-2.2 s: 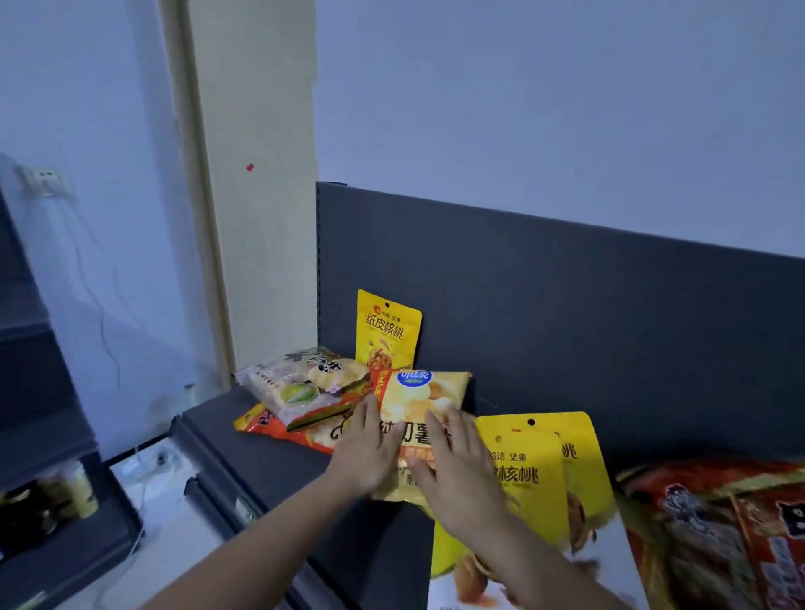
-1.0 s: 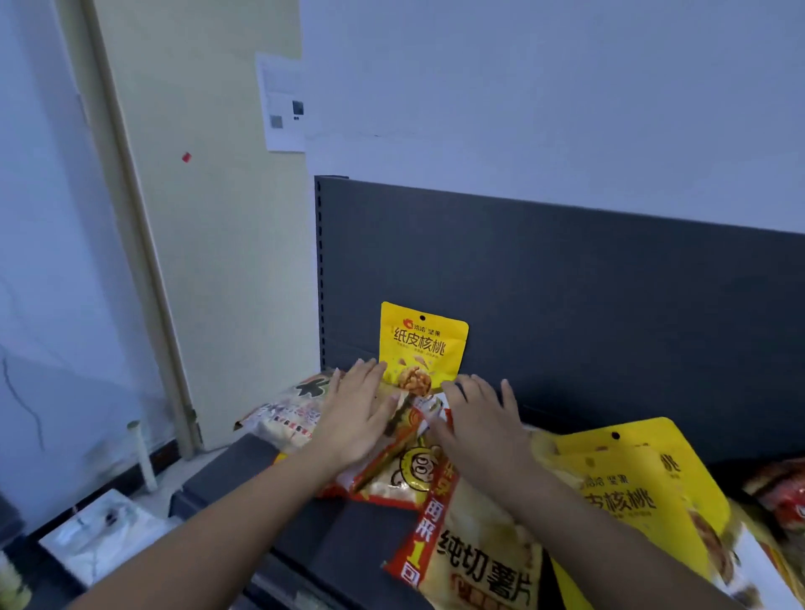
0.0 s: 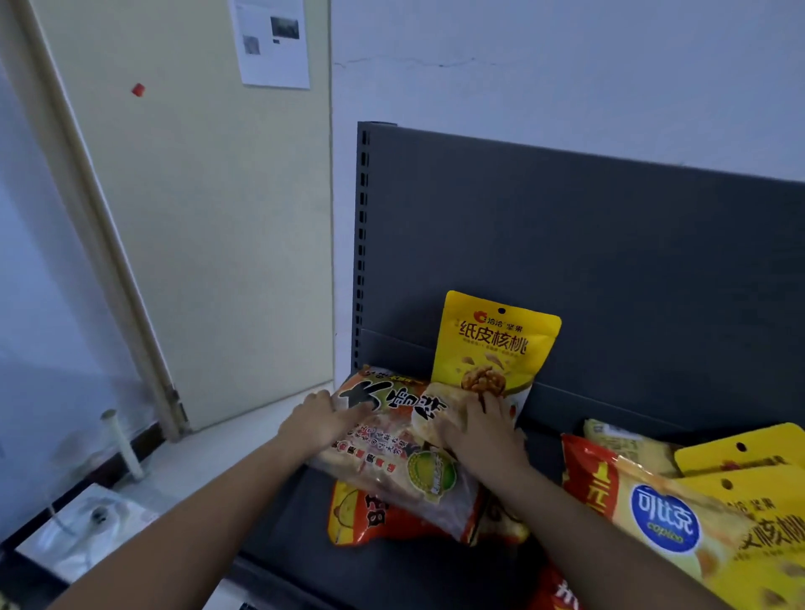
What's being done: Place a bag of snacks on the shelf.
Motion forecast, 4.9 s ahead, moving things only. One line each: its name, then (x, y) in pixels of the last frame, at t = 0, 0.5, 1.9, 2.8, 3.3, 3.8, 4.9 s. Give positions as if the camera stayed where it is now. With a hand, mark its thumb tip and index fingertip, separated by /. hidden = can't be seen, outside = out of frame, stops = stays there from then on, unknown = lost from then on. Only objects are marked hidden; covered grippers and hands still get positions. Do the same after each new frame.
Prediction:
clear big snow rice cracker bag: (396, 447) (393, 431) outside hidden hidden hidden hidden
left hand: (381, 399)/(339, 408) (343, 377)/(336, 378) outside unknown

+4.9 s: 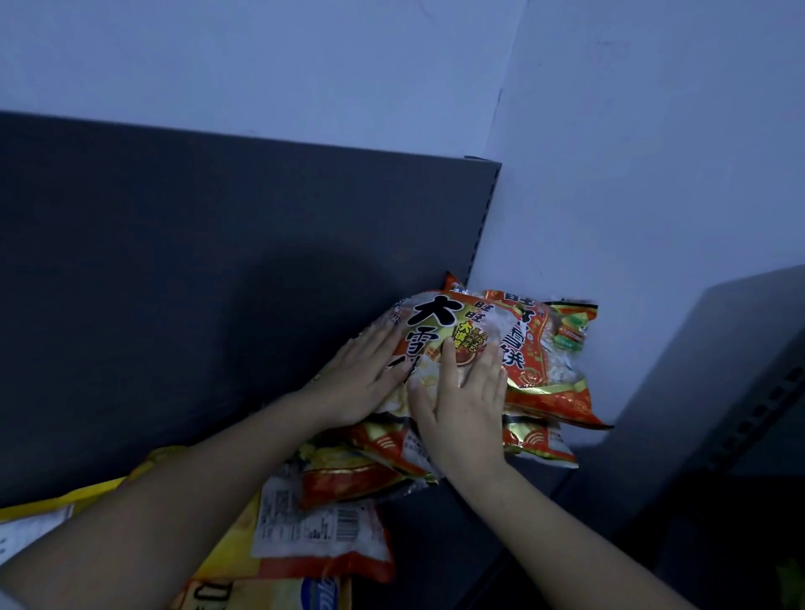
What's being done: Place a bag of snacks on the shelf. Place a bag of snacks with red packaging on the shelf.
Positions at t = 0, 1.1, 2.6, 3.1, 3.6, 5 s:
clear big snow rice cracker bag: (421, 365) (414, 405) stops
red Wangzai mini bun bag: (321, 526) hidden (136, 445) outside hidden hidden
yellow Copico potato chip bag: (258, 595) outside outside stops
left hand: (411, 363)/(406, 320) outside/(163, 517) (1, 582)/outside unknown
right hand: (421, 379)/(453, 331) outside/(220, 547) (164, 553)/(160, 510) outside unknown

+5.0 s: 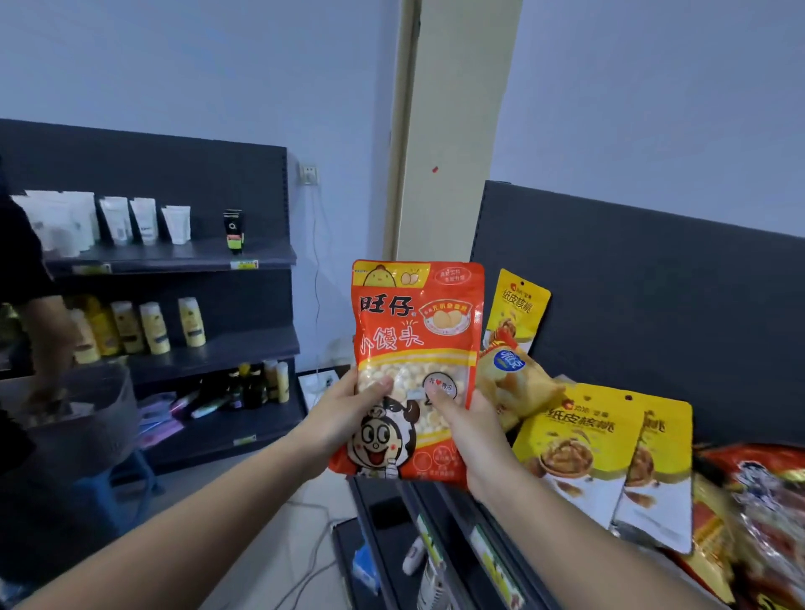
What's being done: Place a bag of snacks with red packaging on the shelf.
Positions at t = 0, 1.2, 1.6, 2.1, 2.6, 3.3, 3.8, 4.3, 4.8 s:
red Wangzai mini bun bag: (409, 371) (451, 344) (444, 333) (450, 339) (450, 339) (450, 339) (450, 339) hidden hidden
red Want Want rice cracker bag: (761, 509) (761, 509) (761, 509) (761, 509) (761, 509) (761, 509) (761, 509) outside outside
left hand: (391, 374)/(394, 371) (436, 331)/(439, 319) (462, 308)/(464, 297) (656, 386)/(676, 377) outside (667, 485)/(668, 465) (649, 462)/(666, 414) (794, 531)/(737, 465) outside
right hand: (425, 382)/(430, 376) (443, 348)/(480, 340) (460, 314)/(468, 306) (672, 396)/(658, 383) outside (706, 518)/(726, 498) outside outside outside

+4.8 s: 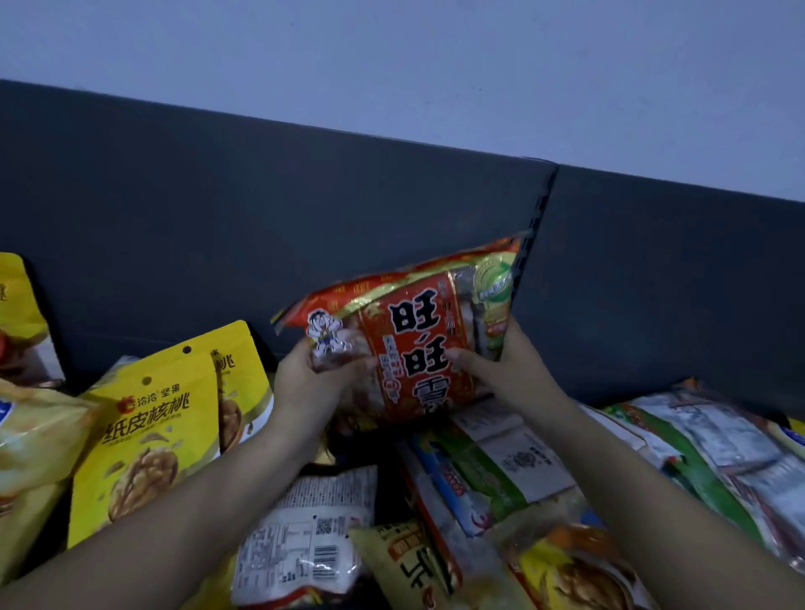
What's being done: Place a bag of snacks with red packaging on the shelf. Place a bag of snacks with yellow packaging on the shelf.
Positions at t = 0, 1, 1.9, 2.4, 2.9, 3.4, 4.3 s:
red Want Want rice cracker bag: (409, 342) outside outside outside outside outside outside
left hand: (374, 361)/(357, 340) outside outside outside outside outside outside
right hand: (437, 342)/(470, 295) outside outside outside outside outside outside

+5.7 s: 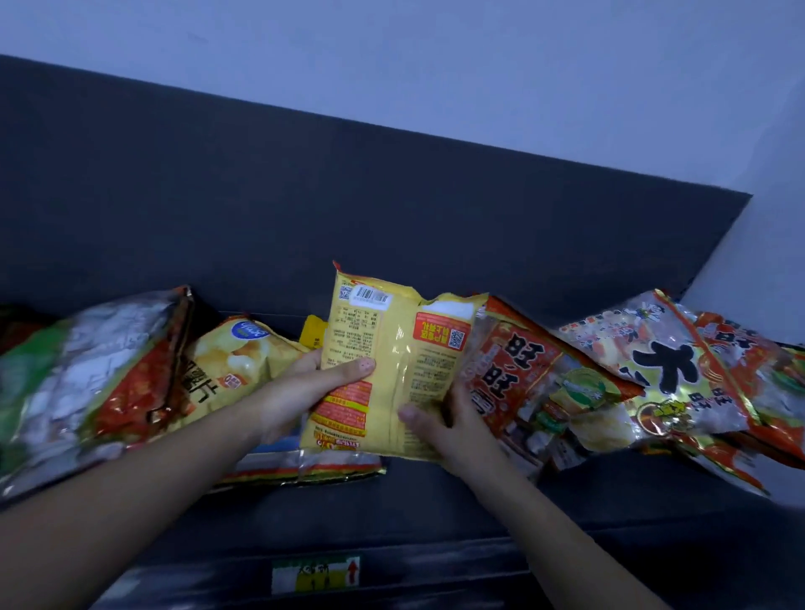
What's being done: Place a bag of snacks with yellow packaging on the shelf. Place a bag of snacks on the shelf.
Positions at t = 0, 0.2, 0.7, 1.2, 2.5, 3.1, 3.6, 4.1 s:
yellow Copico potato chip bag: (392, 367) (285, 362) outside outside outside outside outside hidden
left hand: (382, 371)/(379, 359) (278, 358)/(279, 346) outside outside outside outside outside outside
right hand: (399, 410)/(419, 358) (298, 393)/(323, 352) outside outside outside outside outside outside

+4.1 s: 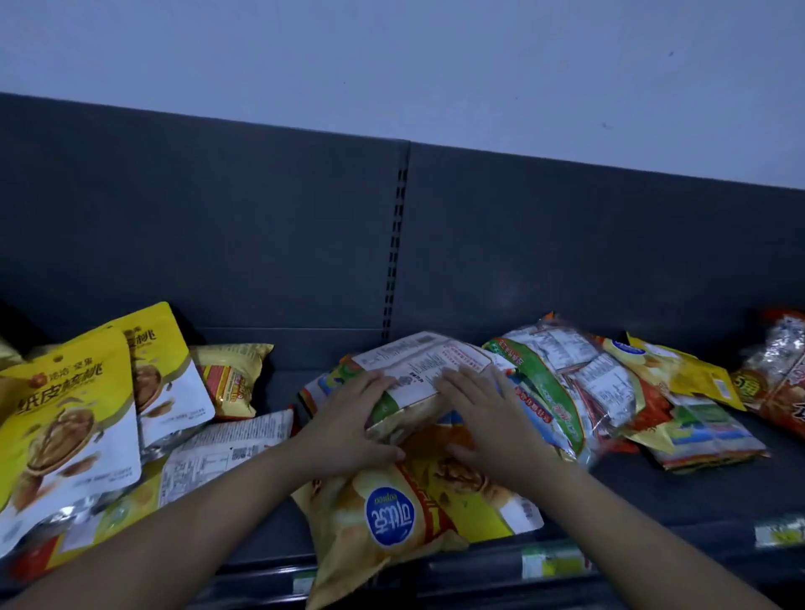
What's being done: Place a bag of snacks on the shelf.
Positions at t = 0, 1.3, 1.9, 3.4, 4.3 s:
clear big snow rice cracker bag: (415, 377) (670, 365) outside outside outside
left hand: (413, 460)/(399, 372) (640, 331)/(629, 332) outside outside (777, 326)/(747, 304)
right hand: (452, 465)/(438, 390) (778, 376)/(755, 373) outside outside outside

